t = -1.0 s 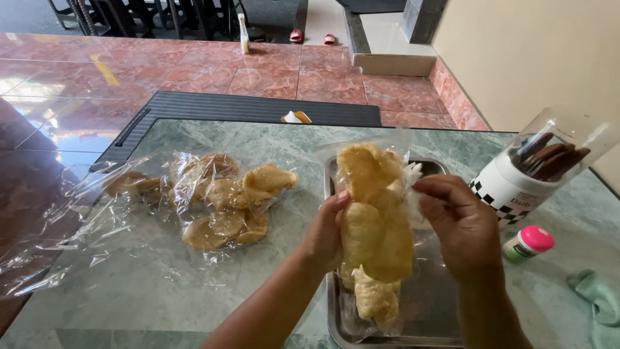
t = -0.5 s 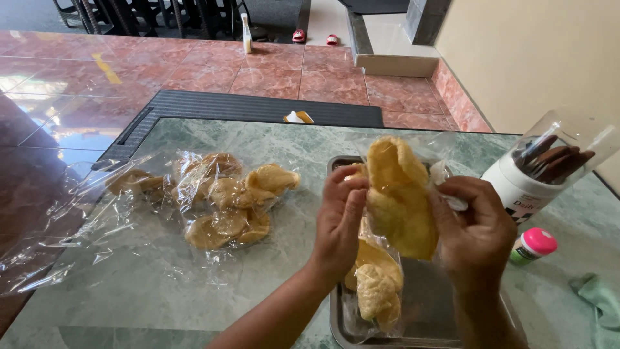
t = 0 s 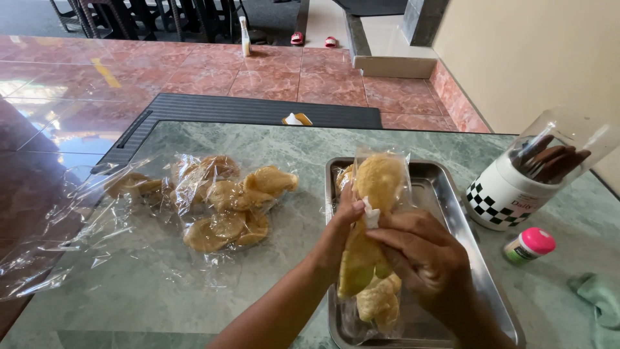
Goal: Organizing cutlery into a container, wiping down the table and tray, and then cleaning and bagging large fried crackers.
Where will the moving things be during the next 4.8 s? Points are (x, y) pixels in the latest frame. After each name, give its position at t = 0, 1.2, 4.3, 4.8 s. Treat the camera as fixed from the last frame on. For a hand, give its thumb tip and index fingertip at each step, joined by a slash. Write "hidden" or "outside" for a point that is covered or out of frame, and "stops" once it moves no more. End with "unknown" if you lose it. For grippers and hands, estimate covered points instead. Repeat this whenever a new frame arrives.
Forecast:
bag of large yellow crackers: (372, 221) (320, 201) (414, 195) (414, 195)
crumpled white tissue: (371, 215) (370, 220) (512, 202) hidden
left hand: (363, 207)/(371, 177) (295, 180)/(337, 172) (234, 185)/(242, 164) (274, 205)/(261, 154)
right hand: (384, 235)/(380, 221) (383, 237)/(377, 233) (506, 214)/(498, 207) unknown

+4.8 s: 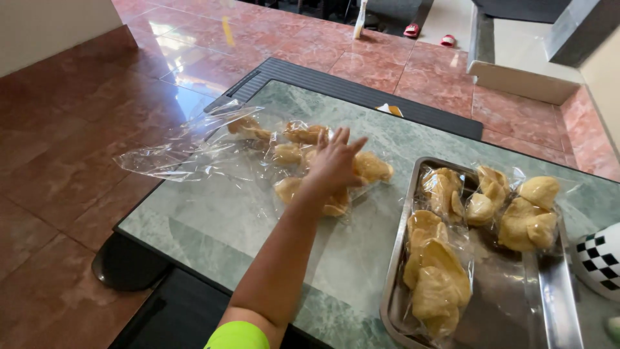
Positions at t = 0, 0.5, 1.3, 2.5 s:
bag of curled golden crackers: (368, 169) (373, 155) (444, 227) (416, 300)
crumpled white tissue: hidden hidden (427, 248) (423, 275)
left hand: (363, 182)/(366, 132) (373, 171)/(371, 135) (408, 242)/(439, 253) (399, 323)/(394, 279)

